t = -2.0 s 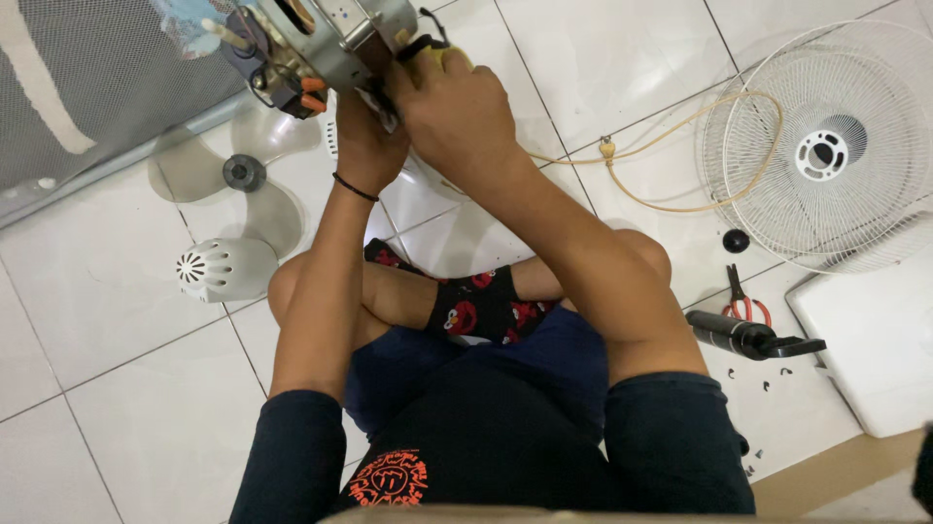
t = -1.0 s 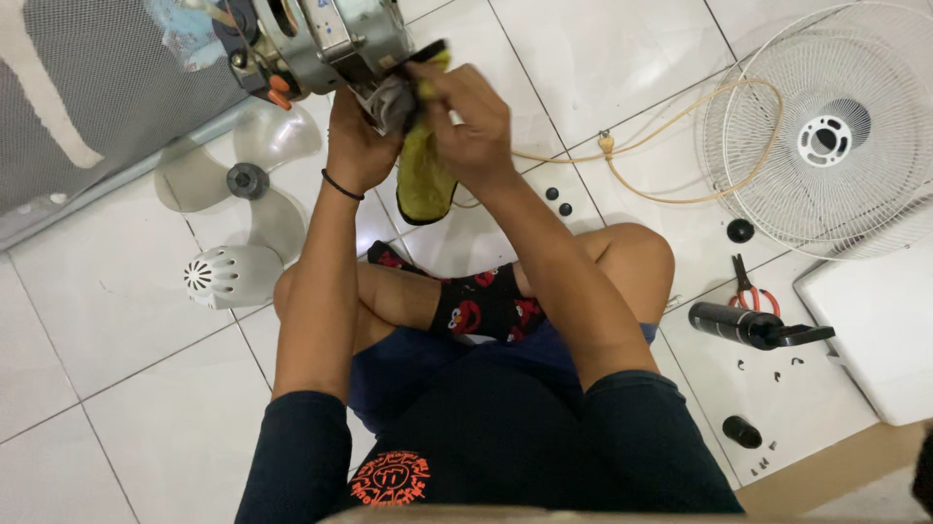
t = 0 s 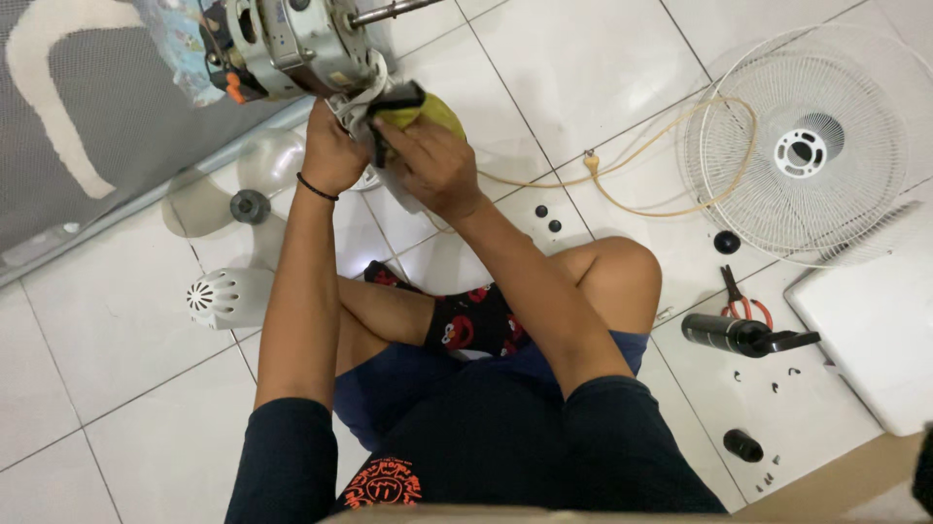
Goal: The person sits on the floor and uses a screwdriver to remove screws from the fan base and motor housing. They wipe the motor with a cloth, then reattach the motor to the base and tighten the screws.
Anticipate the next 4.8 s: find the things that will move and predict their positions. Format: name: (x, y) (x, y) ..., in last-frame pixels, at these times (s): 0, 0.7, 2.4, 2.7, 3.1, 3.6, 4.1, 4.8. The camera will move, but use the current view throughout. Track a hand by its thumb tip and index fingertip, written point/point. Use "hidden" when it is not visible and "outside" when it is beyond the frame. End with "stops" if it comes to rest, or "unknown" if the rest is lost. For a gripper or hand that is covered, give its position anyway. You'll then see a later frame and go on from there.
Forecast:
fan motor with white plastic neck: (306, 51) (330, 93) hidden (374, 123) (377, 63) (357, 81) (367, 70) (383, 92)
yellow and grey cloth: (415, 114) (403, 149) (496, 166) (476, 157) (440, 141) (410, 167) (395, 179) (427, 162)
left hand: (377, 123)/(368, 89) (392, 164)/(372, 113) unknown
right hand: (400, 150)/(385, 112) (408, 153)/(389, 109) (455, 165)/(459, 160) unknown

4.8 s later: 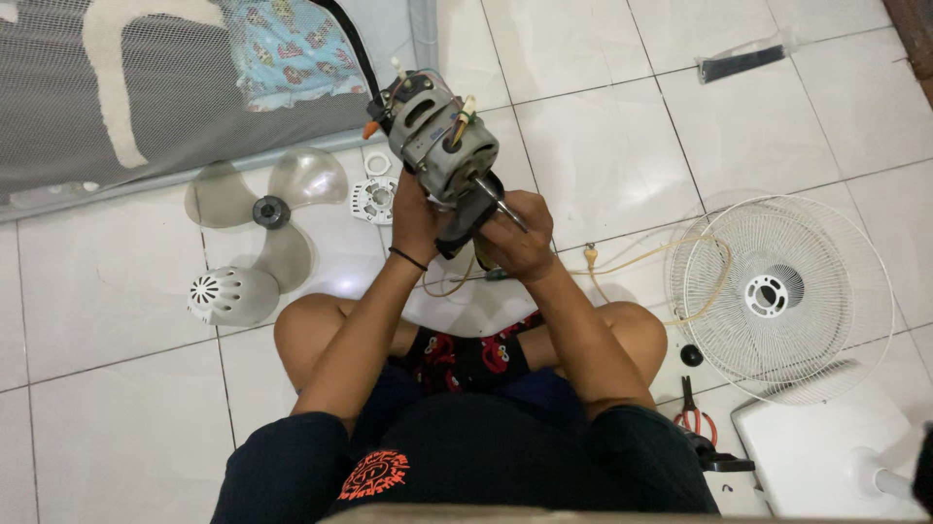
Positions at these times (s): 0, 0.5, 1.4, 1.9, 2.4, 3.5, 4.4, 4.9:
fan motor with white plastic neck: (440, 146) (412, 147) (405, 159) (415, 167) (408, 164) (391, 172) (383, 161) (389, 155)
yellow and grey cloth: (466, 221) (428, 225) (441, 232) (478, 219) (446, 233) (448, 228) (455, 219) (434, 218)
left hand: (460, 196)/(437, 156) (445, 194)/(433, 178) (438, 200)/(430, 186) (459, 215)/(451, 194) (447, 212)/(434, 186) (438, 219)/(429, 197) (435, 212)/(430, 195) (443, 203)/(422, 189)
right hand: (477, 219)/(477, 223) (453, 217)/(441, 203) (461, 213)/(454, 174) (482, 194)/(473, 178) (437, 209)/(454, 182) (428, 230)/(432, 184) (453, 212)/(459, 191) (454, 213)/(446, 196)

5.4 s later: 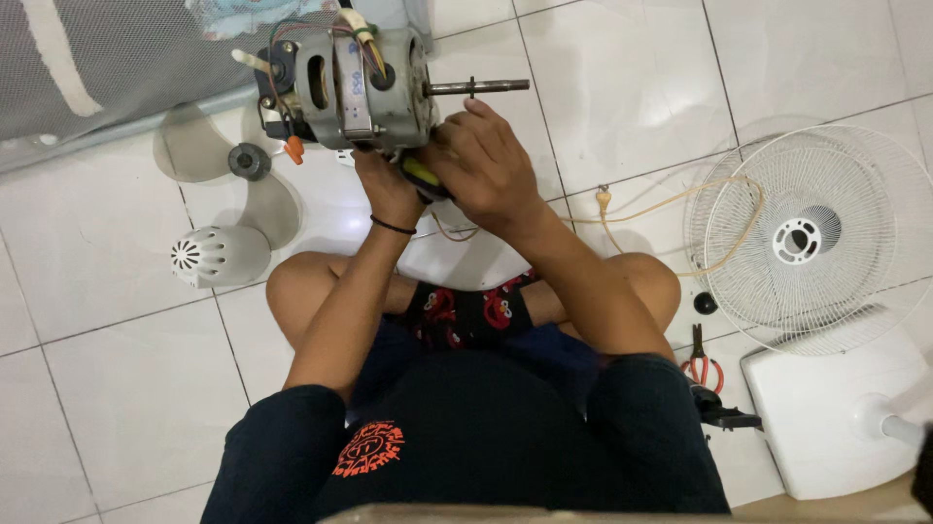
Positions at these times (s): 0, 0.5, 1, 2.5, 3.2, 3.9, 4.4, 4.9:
fan motor with white plastic neck: (359, 90) (371, 93) (356, 95) (376, 90) (447, 89) (408, 90) (379, 81) (389, 139)
yellow and grey cloth: (423, 175) (455, 172) (433, 148) (433, 110) (472, 170) (484, 142) (512, 128) (569, 150)
left hand: (418, 140)/(389, 124) (418, 146)/(403, 123) (412, 144)/(404, 126) (432, 160)/(430, 141) (458, 162)/(412, 89) (427, 158)/(386, 114) (438, 148)/(373, 102) (425, 180)/(419, 164)
right hand: (436, 160)/(432, 146) (464, 141)/(465, 126) (443, 147)/(449, 129) (412, 165)/(414, 157) (487, 171)/(491, 148) (454, 135)/(490, 110) (539, 118)/(549, 100) (593, 121)/(596, 119)

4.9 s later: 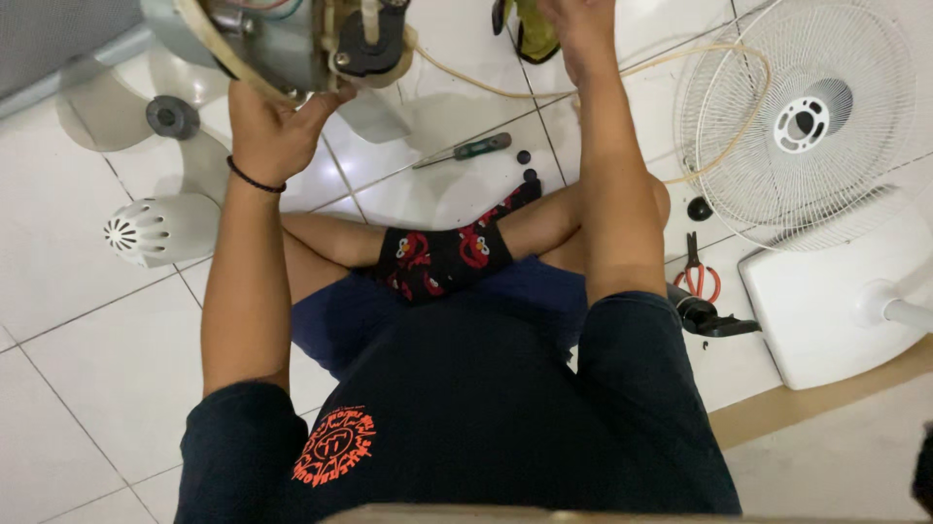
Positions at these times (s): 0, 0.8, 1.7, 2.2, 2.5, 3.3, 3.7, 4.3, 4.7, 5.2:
fan motor with white plastic neck: (284, 44) (161, 87) (140, 38) (167, 3) (239, 89) (159, 100) (163, 56) (160, 80) (137, 73) (141, 46)
yellow and grey cloth: (531, 29) (509, 15) stops
small metal bolt: hidden hidden hidden (301, 76) (304, 81) (312, 95) (315, 101) (288, 86) (280, 85) (268, 89)
left hand: (345, 94)/(332, 73) (241, 133)/(171, 88) (279, 109)/(240, 74) (300, 94)/(253, 61) (304, 119)/(283, 79) (294, 128)/(253, 97) (288, 105)/(248, 71) (240, 101)/(226, 83) (221, 79)/(205, 66) (210, 67)/(219, 58)
right hand: outside (518, 107)/(517, 101) (422, 75)/(418, 69) (321, 87)/(321, 69) (333, 99)/(330, 80) (332, 124)/(328, 114) (322, 113)/(317, 90) (288, 96)/(287, 75) (284, 99)/(280, 73) (276, 99)/(275, 79)

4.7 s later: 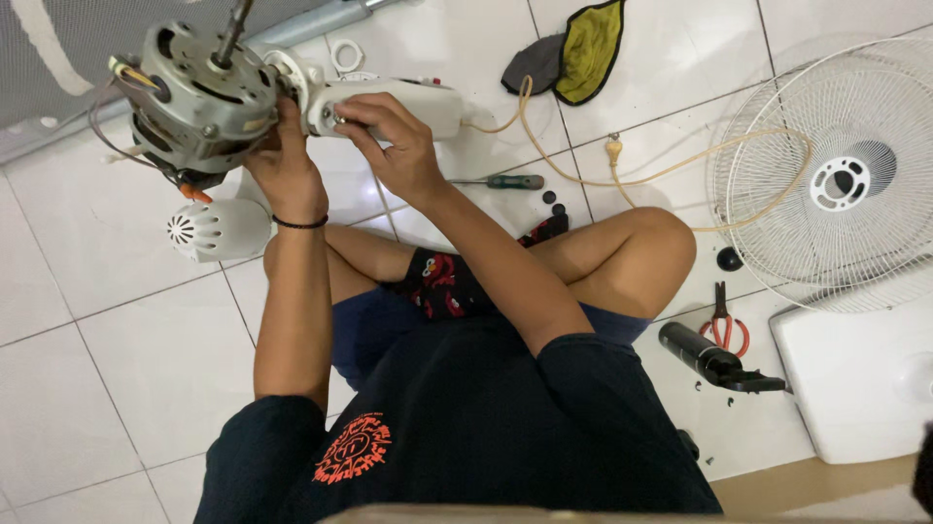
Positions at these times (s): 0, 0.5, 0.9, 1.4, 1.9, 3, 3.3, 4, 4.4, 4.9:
fan motor with white plastic neck: (216, 102) (222, 77) (245, 89) (246, 96) (251, 94) (251, 87) (251, 85) (253, 86) (248, 69) (292, 49)
small metal bolt: (338, 118) (327, 122) (325, 133) (324, 136) (324, 139) hidden hidden (346, 126) hidden hidden
left hand: (287, 108)/(275, 96) (279, 97)/(288, 87) (303, 106)/(309, 94) (304, 113)/(310, 103) (305, 112)/(310, 99) (313, 113)/(326, 111) (323, 124)/(322, 104) (337, 142)/(314, 96) (333, 130)/(322, 111) (351, 137)/(344, 110)
right hand: (340, 130)/(339, 108) (333, 131)/(334, 113) (328, 137)/(324, 122) (329, 142)/(329, 133) (329, 141)/(330, 135) (335, 135)/(336, 128) (339, 127)/(348, 119) (353, 133)/(355, 123) (414, 103)/(401, 74) (381, 139)/(361, 73)

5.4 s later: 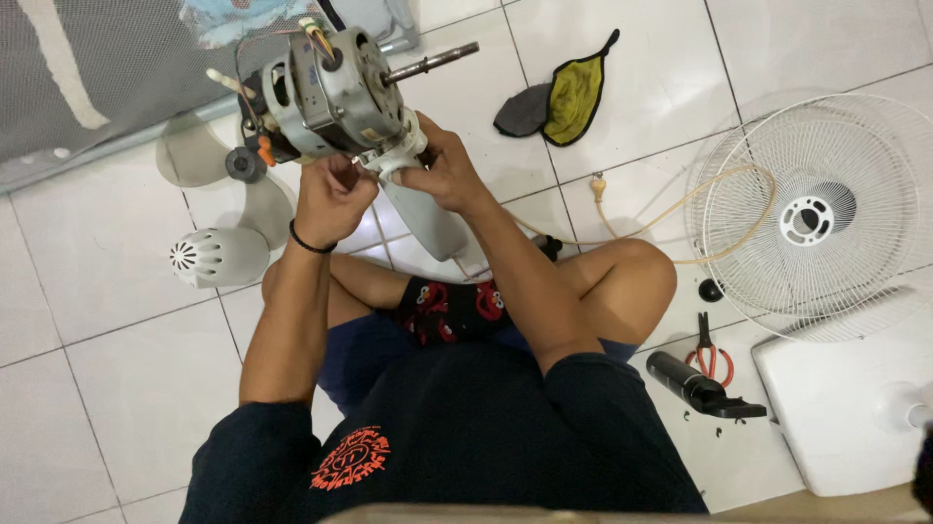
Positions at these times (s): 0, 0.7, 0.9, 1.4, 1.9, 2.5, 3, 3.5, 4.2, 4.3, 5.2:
fan motor with white plastic neck: (332, 99) (334, 117) (308, 106) (297, 131) (280, 128) (238, 136) (248, 144) (260, 144) (269, 143) stops
small metal bolt: hidden hidden hidden hidden (412, 151) (397, 148) (392, 153) (365, 160) (355, 169) (356, 170) hidden
left hand: (370, 177)/(369, 183) (385, 191)/(374, 167) (373, 179)/(359, 166) (369, 194)/(356, 163) (360, 184)/(337, 163) (334, 174)/(312, 159) (341, 180)/(316, 153) (350, 182)/(330, 157) stops
right hand: (396, 177)/(383, 126) (404, 181)/(385, 148) (378, 171)/(378, 151) (379, 184)/(371, 166) (403, 172)/(386, 139) (407, 153)/(395, 135) (400, 155)/(385, 139) (367, 175)/(365, 150) (361, 173)/(365, 158) (363, 171)/(366, 158) (363, 171)/(375, 124)

